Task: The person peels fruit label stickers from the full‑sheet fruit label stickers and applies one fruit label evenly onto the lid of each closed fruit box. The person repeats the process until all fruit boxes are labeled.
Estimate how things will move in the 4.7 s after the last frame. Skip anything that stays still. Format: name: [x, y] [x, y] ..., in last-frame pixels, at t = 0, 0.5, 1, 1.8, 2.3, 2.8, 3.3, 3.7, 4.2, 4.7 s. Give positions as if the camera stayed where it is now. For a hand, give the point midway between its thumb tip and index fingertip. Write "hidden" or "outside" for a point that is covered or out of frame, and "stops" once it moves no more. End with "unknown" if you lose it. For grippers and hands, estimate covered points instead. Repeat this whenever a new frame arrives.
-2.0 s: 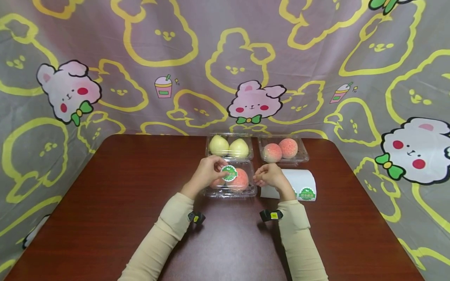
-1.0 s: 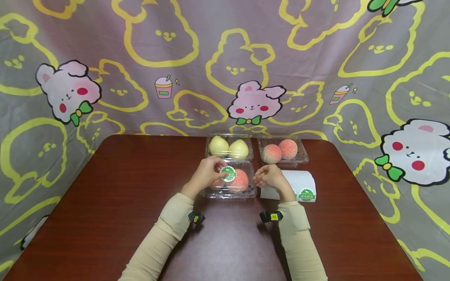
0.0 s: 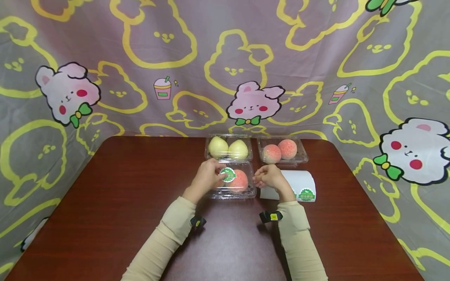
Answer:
left hand: [227, 172] [224, 168] [227, 172] [236, 183] [237, 186] [234, 188] [225, 187] [222, 184] [212, 174] [204, 171]

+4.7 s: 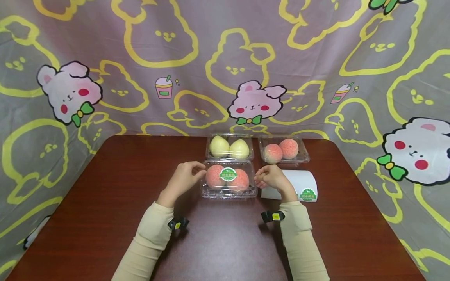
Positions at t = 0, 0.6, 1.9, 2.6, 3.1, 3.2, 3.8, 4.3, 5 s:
clear plastic box of peaches: [229, 180] [229, 180] [223, 179] [214, 179] [212, 179] [210, 179] [200, 179] [189, 179] [179, 177]
round green fruit label: [229, 174] [229, 174] [223, 174] [214, 175] [212, 175] [210, 174] [200, 175] [188, 174] [177, 172]
left hand: [205, 171] [200, 176] [196, 178] [188, 180] [185, 181] [183, 180] [173, 181] [162, 181] [151, 181]
right hand: [256, 178] [256, 179] [250, 182] [241, 183] [238, 184] [236, 184] [226, 185] [214, 185] [203, 183]

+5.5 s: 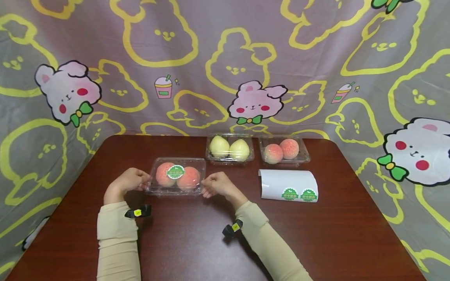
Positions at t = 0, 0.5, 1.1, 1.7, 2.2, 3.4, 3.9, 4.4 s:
clear plastic box of peaches: [177, 176] [175, 171] [174, 170] [175, 169] [175, 167] [174, 159] [175, 156] [176, 154]
round green fruit label: [176, 172] [174, 166] [173, 165] [174, 165] [174, 163] [173, 154] [173, 151] [174, 148]
left hand: [148, 181] [146, 174] [146, 177] [147, 175] [148, 173] [147, 163] [148, 160] [149, 157]
right hand: [200, 186] [197, 178] [200, 182] [210, 182] [216, 177] [225, 174] [231, 172] [237, 169]

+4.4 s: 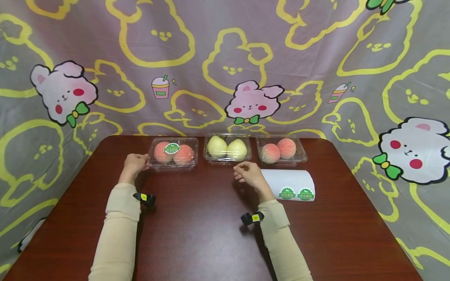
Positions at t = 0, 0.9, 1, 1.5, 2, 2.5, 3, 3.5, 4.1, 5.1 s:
left hand: [146, 157] [149, 150] [149, 149] [146, 149] [145, 152] [148, 151] [165, 152] [182, 155] [198, 159] [204, 155]
right hand: [234, 169] [234, 169] [234, 169] [236, 168] [238, 167] [239, 166] [241, 165] [243, 164] [248, 161] [250, 156]

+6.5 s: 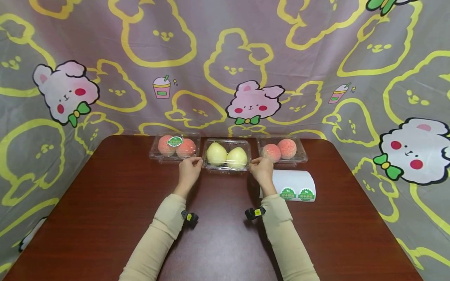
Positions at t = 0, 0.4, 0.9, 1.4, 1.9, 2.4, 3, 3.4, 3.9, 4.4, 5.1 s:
clear plastic box of yellow pears: [226, 155] [226, 160] [226, 165] [226, 167] [226, 168] [227, 172] [227, 178] stops
left hand: [201, 160] [200, 164] [199, 171] [199, 167] [199, 167] [199, 171] [200, 175] [200, 177] [198, 174] [197, 171] [197, 171]
right hand: [252, 164] [252, 169] [252, 175] [252, 171] [251, 171] [252, 177] [254, 180] [254, 181] [257, 178] [279, 171] [304, 171]

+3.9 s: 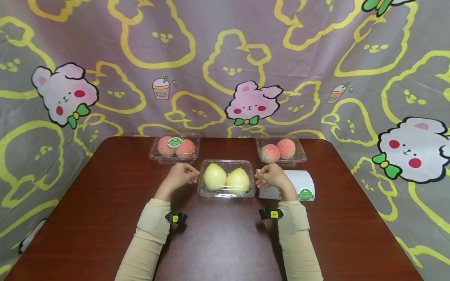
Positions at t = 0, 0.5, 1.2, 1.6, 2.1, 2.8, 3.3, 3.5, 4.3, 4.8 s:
white sheet of fruit label stickers: [287, 185] [287, 185] [287, 185] [287, 185] [286, 185] [286, 186] [286, 181] [287, 179] [289, 172] [291, 169]
right hand: [256, 178] [278, 170] [303, 170] [311, 173] [313, 179] [307, 183] [306, 178] [307, 175] [310, 167] [316, 163]

